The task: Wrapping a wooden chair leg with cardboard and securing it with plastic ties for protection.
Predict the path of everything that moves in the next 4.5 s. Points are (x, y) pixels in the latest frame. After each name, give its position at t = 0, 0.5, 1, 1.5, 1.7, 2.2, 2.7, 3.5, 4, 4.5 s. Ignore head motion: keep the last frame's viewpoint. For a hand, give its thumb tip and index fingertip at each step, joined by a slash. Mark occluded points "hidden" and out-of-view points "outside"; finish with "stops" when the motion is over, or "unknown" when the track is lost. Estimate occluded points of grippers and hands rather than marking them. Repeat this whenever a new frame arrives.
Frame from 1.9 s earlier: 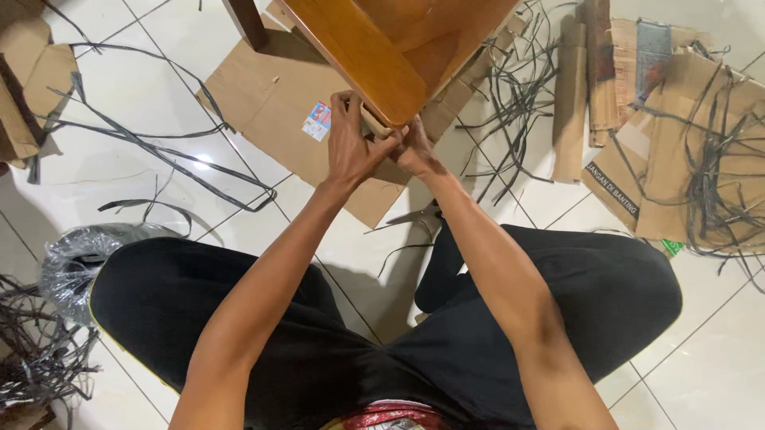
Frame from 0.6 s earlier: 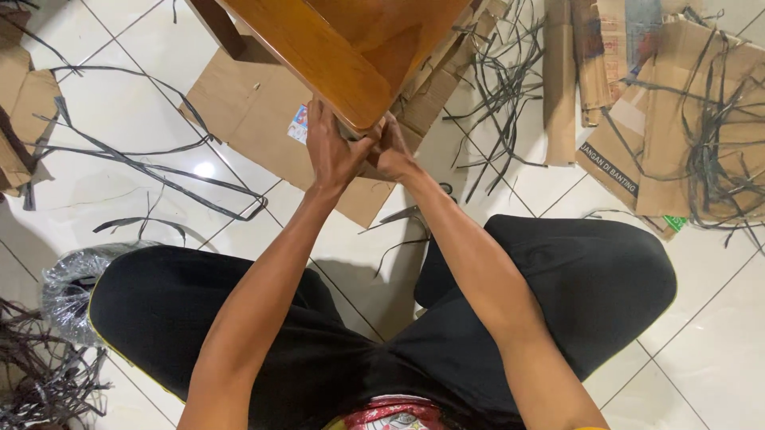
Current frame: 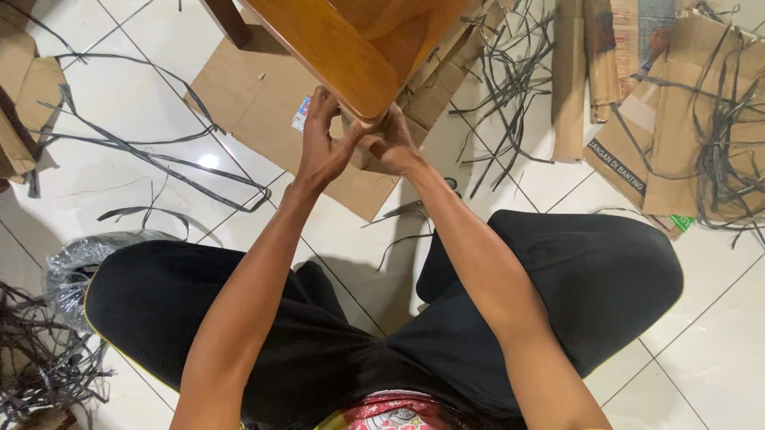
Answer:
folded cardboard sleeve: (356, 123) (355, 124) (356, 125) (359, 127) (359, 129) (427, 122) (438, 118) (402, 131) (392, 136) (398, 137)
left hand: (377, 120)/(364, 89) (380, 116)/(359, 89) (380, 130)/(356, 101) (378, 139)/(356, 100) (373, 138)/(351, 100) (431, 133)/(403, 106) (441, 132)/(412, 110) (424, 138)/(393, 105) (421, 140)/(389, 99) (417, 141)/(390, 97)
right hand: (358, 138)/(361, 111) (352, 135)/(358, 116) (356, 141)/(357, 102) (359, 150)/(382, 108) (363, 156)/(382, 116) (353, 158)/(367, 119) (397, 181)/(409, 149) (395, 156)/(409, 137) (396, 157)/(405, 136) (464, 184)/(474, 177)

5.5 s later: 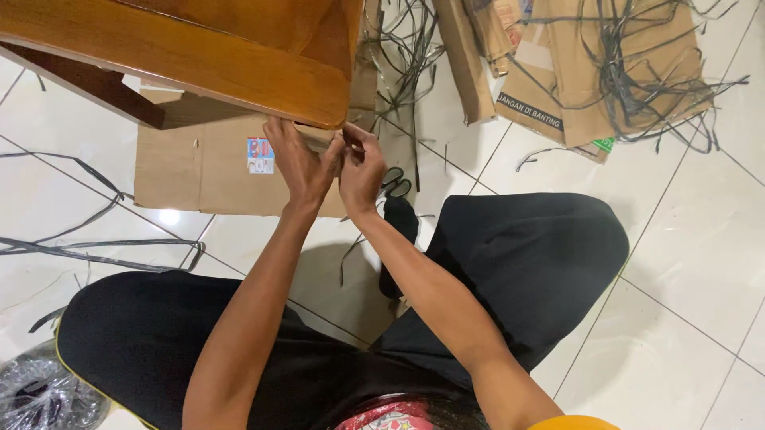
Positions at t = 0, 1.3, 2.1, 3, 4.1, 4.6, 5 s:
black plastic tie: (354, 148) (367, 144) (353, 122) (351, 127) (364, 125) (359, 119) (314, 107)
left hand: (341, 140)/(297, 104) (345, 136)/(302, 103) (354, 122)/(316, 98) (346, 126)/(310, 96) (347, 126)/(307, 100) (351, 129)/(312, 100) (332, 136)/(316, 101)
right hand: (340, 139)/(343, 126) (347, 132)/(354, 111) (315, 121)/(325, 105) (321, 130)/(336, 111) (362, 116)/(356, 117) (363, 111)/(352, 109) (324, 137)/(329, 95)

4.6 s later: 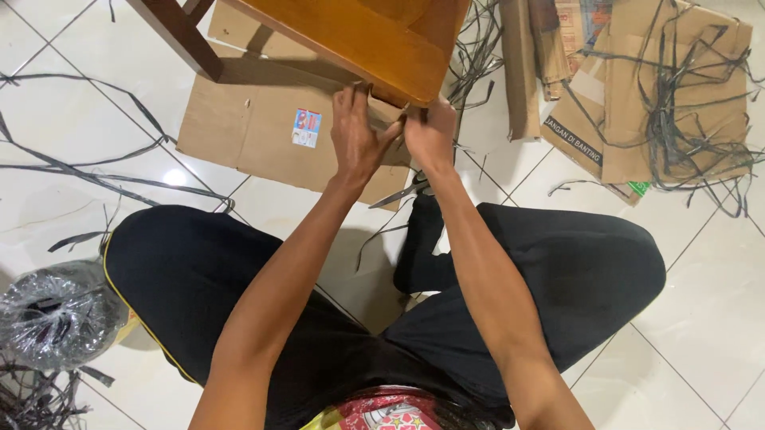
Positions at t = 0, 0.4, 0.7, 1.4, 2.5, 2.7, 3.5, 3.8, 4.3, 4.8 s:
folded cardboard sleeve: (385, 115) (387, 113) (388, 117) (386, 120) (384, 127) (397, 127) stops
black plastic tie: (414, 113) (373, 94) (362, 94) (360, 95) (356, 100) (357, 98) (374, 152) (368, 134) (389, 140) (387, 139)
left hand: (402, 122)/(374, 86) (382, 126)/(375, 88) (368, 95)/(367, 92) (368, 102)/(361, 101) (334, 93)/(347, 98) (330, 96)/(342, 100) (359, 150)/(358, 161) (381, 166)/(379, 173) (377, 137)/(386, 121) (375, 143)/(384, 136)
right hand: (418, 107)/(410, 103) (380, 124)/(391, 85) (387, 127)/(407, 81) (389, 131)/(397, 87) (369, 119)/(398, 144) (397, 127)/(407, 124) (396, 138)/(387, 130) (389, 141)/(382, 126) (398, 144)/(385, 151) (395, 142)/(384, 143)

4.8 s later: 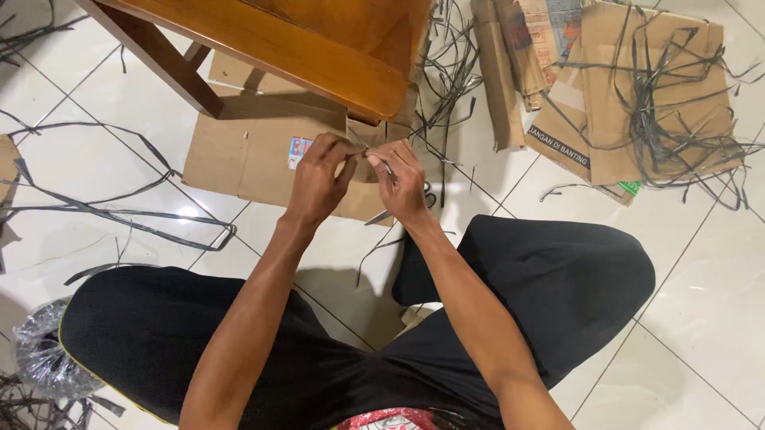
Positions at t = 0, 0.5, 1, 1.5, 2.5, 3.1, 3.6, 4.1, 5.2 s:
black plastic tie: (366, 153) (362, 154) (368, 159) (362, 144) (378, 149) (388, 137) (374, 153) (381, 153) (374, 141)
left hand: (356, 159)/(363, 151) (355, 160)/(355, 157) (362, 155)/(359, 162) (362, 150)/(363, 152) (341, 141)/(338, 148) (370, 147)/(366, 160) (367, 148)/(369, 155) (379, 152)/(373, 148) (370, 156)/(373, 157)
right hand: (372, 155)/(363, 157) (368, 156)/(361, 153) (373, 157)/(372, 164) (380, 147)/(378, 153) (414, 114)/(409, 120) (418, 122)/(419, 117) (379, 160)/(367, 171) (379, 159)/(371, 164) (376, 150)/(372, 148)

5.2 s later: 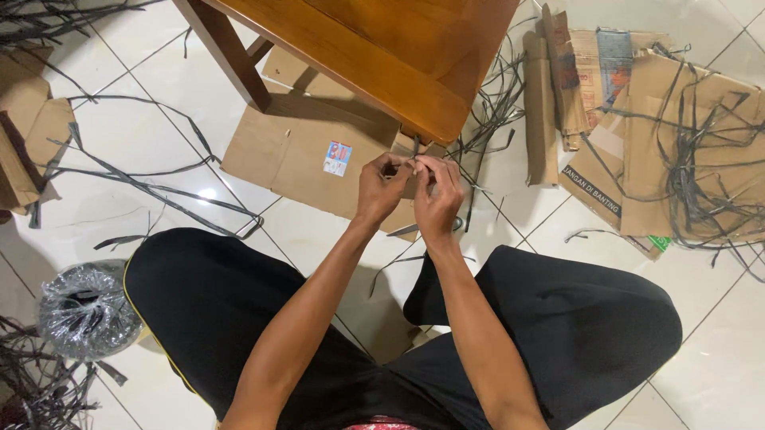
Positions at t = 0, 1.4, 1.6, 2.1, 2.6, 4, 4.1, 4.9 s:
folded cardboard sleeve: (408, 146) (408, 146) (408, 146) (408, 146) (408, 146) (408, 146) (408, 146) (413, 161)
black plastic tie: (416, 152) (419, 158) (419, 157) (423, 160) (436, 161) stops
black plastic tie: hidden hidden hidden hidden (461, 200) (455, 176) (452, 148) (393, 147)
left hand: (409, 165)/(411, 166) (400, 156)/(399, 155) (399, 157)/(399, 156) (396, 158)/(394, 154) (381, 185)/(377, 186) (388, 189)/(378, 155) (388, 175)/(391, 142) (391, 145)/(384, 149)
right hand: (419, 161)/(417, 158) (435, 157)/(427, 166) (437, 157)/(428, 163) (445, 163)/(435, 169) (444, 222)/(449, 216) (453, 170)/(447, 169) (439, 147)/(431, 152) (407, 164)/(421, 145)

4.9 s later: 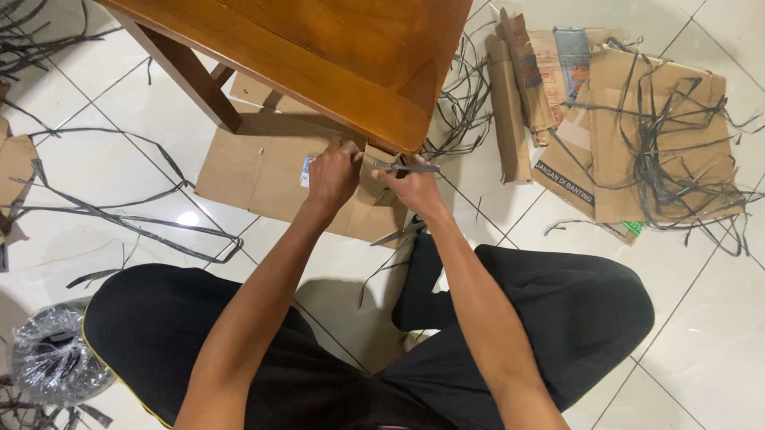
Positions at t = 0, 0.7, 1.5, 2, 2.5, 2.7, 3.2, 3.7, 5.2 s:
black plastic tie: (362, 156) (376, 180) (365, 186) (381, 183) (377, 183) (378, 186) (376, 184) (382, 183) (386, 187)
left hand: (361, 155)/(354, 160) (360, 178)/(359, 187) (382, 197)/(376, 208) (382, 184)/(375, 187) (376, 192)/(375, 187) (377, 190)/(370, 188) (380, 184)/(377, 191) (354, 186)/(359, 185) (374, 186)/(365, 197)
right hand: (377, 172)/(389, 153) (388, 186)/(381, 177) (374, 187)/(365, 182) (389, 180)/(383, 192) (385, 184)/(384, 182) (389, 184)/(381, 184) (389, 188)/(384, 190) (410, 175)/(398, 179) (409, 165)/(401, 172)

